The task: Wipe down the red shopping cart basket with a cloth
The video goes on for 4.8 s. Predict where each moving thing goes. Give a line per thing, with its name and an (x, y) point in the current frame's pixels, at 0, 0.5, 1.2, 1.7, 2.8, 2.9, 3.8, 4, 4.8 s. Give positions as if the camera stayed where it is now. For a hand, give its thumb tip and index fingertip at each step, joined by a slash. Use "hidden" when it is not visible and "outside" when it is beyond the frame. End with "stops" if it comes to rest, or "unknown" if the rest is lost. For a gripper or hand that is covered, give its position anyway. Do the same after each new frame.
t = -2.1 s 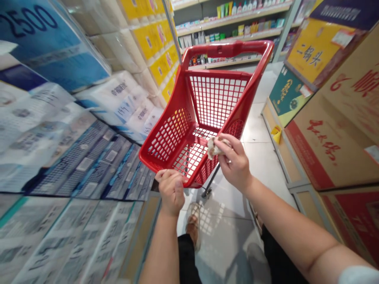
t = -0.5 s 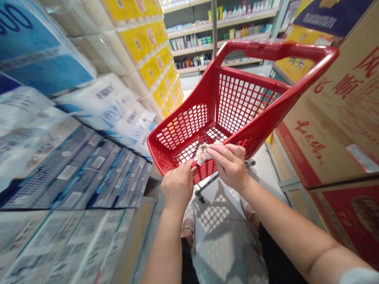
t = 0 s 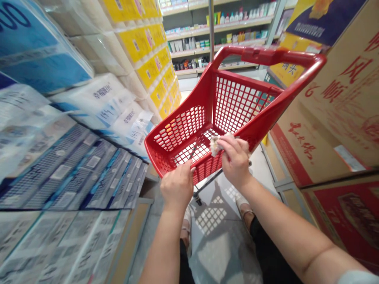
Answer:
crumpled off-white cloth: (216, 146) (209, 150) (195, 161) (220, 146) (199, 152) (195, 156) (204, 160) (206, 163) hidden
left hand: (193, 168)/(190, 161) (192, 168)/(190, 161) (192, 169)/(189, 168) (193, 170)/(190, 162) (201, 170)/(185, 153) (201, 170)/(185, 153) (199, 169)/(186, 152) (199, 169)/(186, 151) (193, 168)/(182, 150)
right hand: (224, 151)/(215, 142) (217, 155)/(210, 144) (202, 168)/(194, 160) (226, 150)/(219, 142) (209, 161)/(203, 150) (210, 160)/(204, 150) (207, 162)/(205, 158) (210, 162)/(205, 157) unknown

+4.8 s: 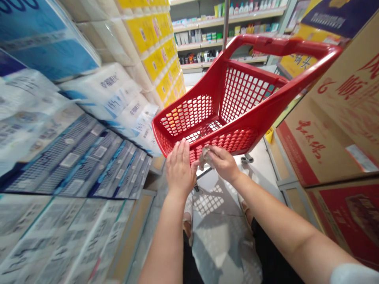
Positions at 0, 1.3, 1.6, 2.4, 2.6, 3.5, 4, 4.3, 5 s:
crumpled off-white cloth: hidden (201, 158) (200, 158) (202, 158) (201, 155) (205, 150) (202, 154) stops

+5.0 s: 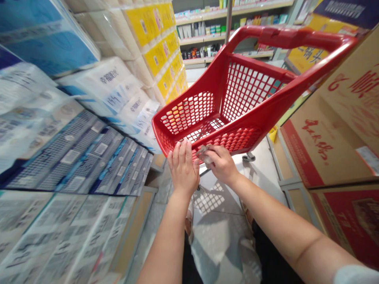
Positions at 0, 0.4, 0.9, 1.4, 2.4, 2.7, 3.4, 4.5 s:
crumpled off-white cloth: (204, 154) (204, 155) (208, 152) (210, 148) (205, 152) stops

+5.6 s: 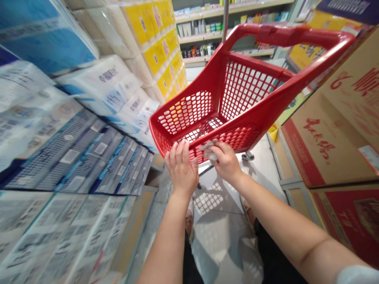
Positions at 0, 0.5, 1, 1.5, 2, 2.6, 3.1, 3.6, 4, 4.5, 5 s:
red shopping cart: (227, 105) (227, 105) (227, 105) (227, 106) (226, 106) (228, 110) (226, 112) (225, 112) (223, 112) stops
crumpled off-white cloth: (208, 151) (206, 151) (202, 152) (201, 154) (213, 145) (209, 139) (232, 131) (207, 143) (204, 146) (211, 142) (208, 147)
left hand: (197, 158)/(187, 143) (197, 158)/(187, 143) (195, 160)/(187, 143) (197, 161)/(188, 143) (201, 158)/(192, 141) (207, 158)/(198, 144) (190, 160)/(191, 148) (191, 158)/(183, 141) (195, 159)/(189, 143) stops
right hand: (211, 156)/(207, 149) (209, 157)/(204, 150) (205, 157)/(200, 149) (204, 159)/(198, 151) (213, 153)/(210, 145) (210, 156)/(202, 145) (224, 147)/(229, 128) (213, 158)/(205, 151) (213, 158)/(205, 150) (215, 158)/(208, 150) (208, 162)/(203, 151)

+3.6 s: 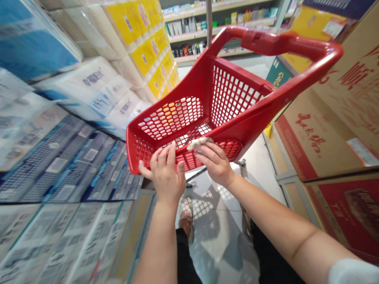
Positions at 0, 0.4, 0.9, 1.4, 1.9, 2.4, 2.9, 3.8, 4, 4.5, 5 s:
crumpled off-white cloth: (198, 144) (196, 147) (203, 143) (200, 148) (199, 150) (197, 153) (202, 147) (200, 150) (195, 156) (198, 152) (195, 156)

